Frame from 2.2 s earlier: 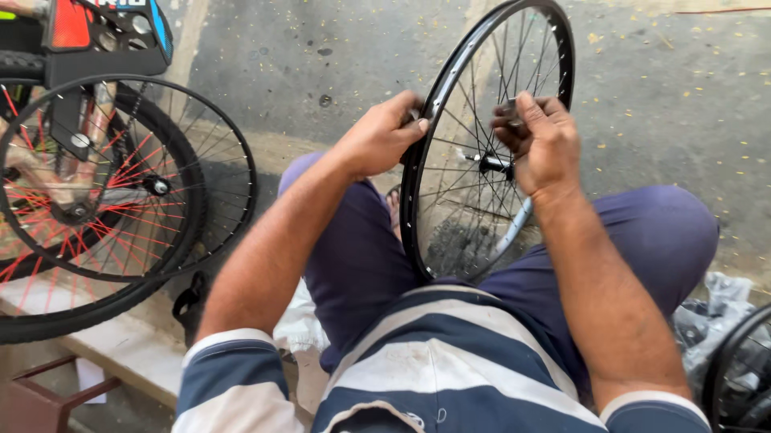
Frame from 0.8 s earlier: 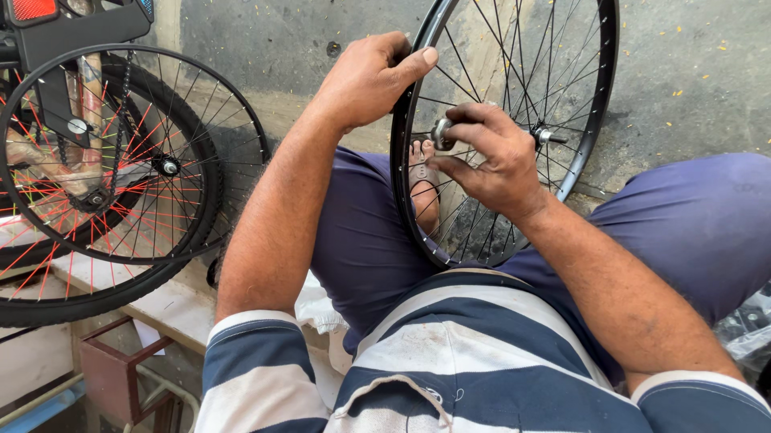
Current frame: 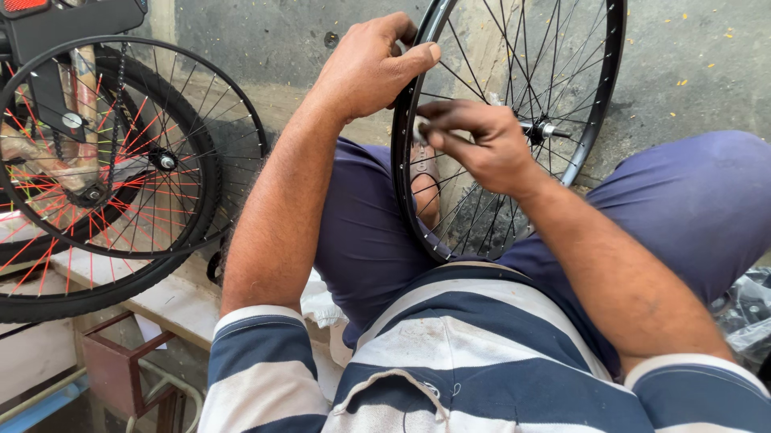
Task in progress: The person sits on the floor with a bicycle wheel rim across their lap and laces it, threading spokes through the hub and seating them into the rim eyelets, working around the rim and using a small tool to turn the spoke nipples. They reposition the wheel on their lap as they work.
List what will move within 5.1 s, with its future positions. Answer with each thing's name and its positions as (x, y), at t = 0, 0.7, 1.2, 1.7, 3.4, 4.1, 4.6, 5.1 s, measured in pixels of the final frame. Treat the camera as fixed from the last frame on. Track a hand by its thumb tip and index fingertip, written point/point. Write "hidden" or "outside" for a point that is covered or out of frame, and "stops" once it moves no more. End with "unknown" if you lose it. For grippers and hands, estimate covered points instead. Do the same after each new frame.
small round metal spoke wrench: (423, 130) (423, 132) (421, 130) (423, 129) (421, 171) (414, 178) (413, 174) (416, 180)
left hand: (435, 52)/(414, 48) (434, 51)/(410, 52) (433, 51)/(410, 50) (431, 50)/(409, 51) (413, 70)/(396, 70) unknown
right hand: (425, 135)/(423, 124) (415, 152)/(420, 118) (413, 145)/(423, 119) (422, 159)/(415, 113) (424, 190)/(423, 172) (416, 196)/(408, 165) (415, 193)/(412, 171) (419, 191)/(417, 174)

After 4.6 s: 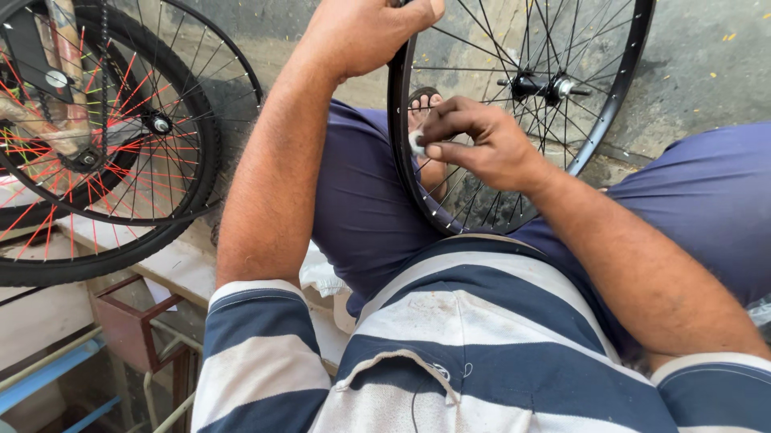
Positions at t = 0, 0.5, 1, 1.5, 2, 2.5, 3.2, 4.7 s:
small round metal spoke wrench: (418, 142) (422, 148) (427, 115) (430, 122) (423, 125) (426, 120) (419, 123) (423, 113)
left hand: (435, 7)/(414, 14) outside (430, 7)/(415, 13) outside/(413, 19) outside/(412, 20) outside/(411, 17) outside/(409, 19) outside/(411, 34)
right hand: (420, 162)/(417, 138) (425, 160)/(422, 141) (428, 134)/(432, 115) (418, 142)/(424, 108) (420, 145)/(419, 108) (416, 147)/(419, 98) (435, 132)/(425, 111) (432, 122)/(430, 108)

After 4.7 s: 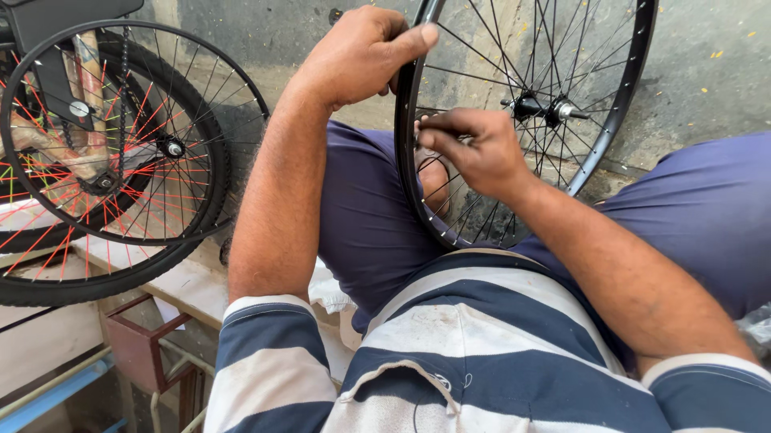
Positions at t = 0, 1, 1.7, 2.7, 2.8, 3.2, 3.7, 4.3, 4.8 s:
small round metal spoke wrench: (420, 135) (426, 142) (424, 176) (429, 125) (431, 126) (432, 133) (426, 132) stops
left hand: (431, 34)/(408, 63) (432, 21)/(409, 61) (447, 22)/(429, 18) (444, 7)/(421, 35) (446, 7)/(422, 35) (443, 10)/(418, 36) (439, 14)/(418, 36) stops
right hand: (430, 144)/(428, 130) (419, 157)/(426, 134) (431, 180)/(429, 170) (422, 149)/(423, 122) (423, 148)/(432, 124) (428, 149)/(440, 116) (426, 154)/(426, 118) (425, 147)/(429, 121) (417, 143)/(422, 120)

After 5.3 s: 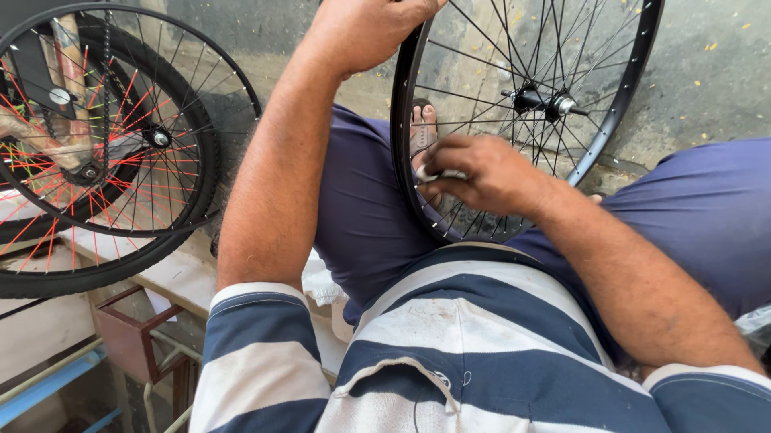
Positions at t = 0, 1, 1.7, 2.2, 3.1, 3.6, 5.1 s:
small round metal spoke wrench: (426, 173) (424, 135) (425, 163) (429, 126) (430, 136) stops
left hand: outside (441, 6)/(425, 8) (452, 31)/outside (449, 21)/(429, 34) (446, 24)/(429, 35) (447, 27)/(427, 36) (450, 31)/(431, 44)
right hand: (435, 191)/(429, 174) (420, 149)/(415, 120) (435, 177)/(429, 155) (432, 131)/(431, 116) (435, 152)/(433, 123) (426, 152)/(422, 119) (430, 160)/(419, 126)

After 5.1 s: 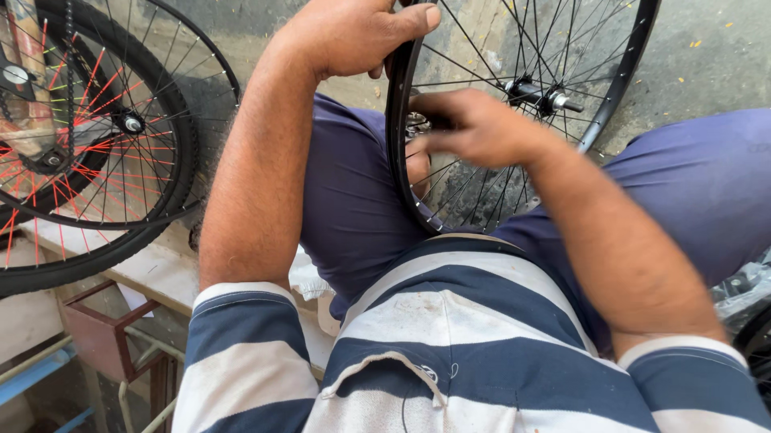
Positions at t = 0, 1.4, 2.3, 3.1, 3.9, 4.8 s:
black spoked bicycle wheel: (528, 89) (526, 90) (519, 89) (521, 84) (526, 69) (525, 76)
left hand: (434, 15)/(414, 29) outside (423, 13)/(409, 41) (424, 9)/(403, 36) (434, 1)/(405, 26) (427, 6)/(401, 31)
right hand: (413, 150)/(402, 114) (421, 130)/(422, 120) (421, 133)/(421, 114) (411, 144)/(407, 112) (408, 125)/(408, 96) (406, 133)/(400, 107)

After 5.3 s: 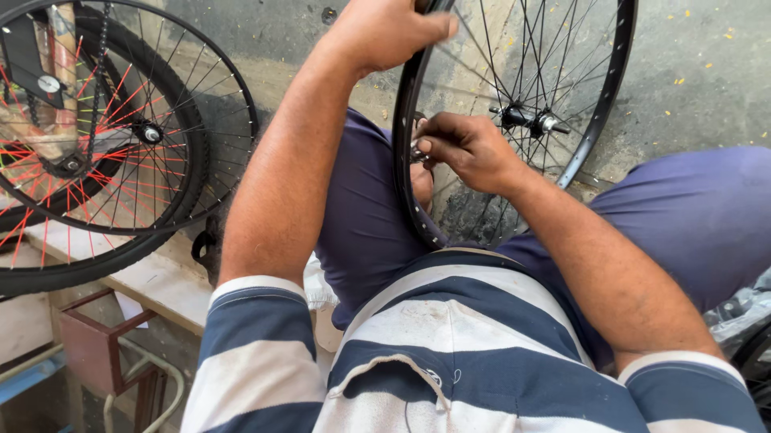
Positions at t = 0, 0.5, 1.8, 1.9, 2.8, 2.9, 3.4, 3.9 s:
small round metal spoke wrench: (419, 152) (422, 122) (424, 128) (422, 127) (421, 131) stops
left hand: (451, 25)/(426, 19) (439, 29)/(418, 44) (437, 18)/(418, 45) (438, 18)/(420, 44) (438, 23)/(416, 48) stops
right hand: (421, 151)/(416, 140) (423, 135)/(426, 116) (436, 144)/(436, 126) (429, 147)/(433, 129) (429, 143)/(430, 132) (416, 147)/(426, 127) (421, 149)/(426, 117) (415, 151)/(416, 125)

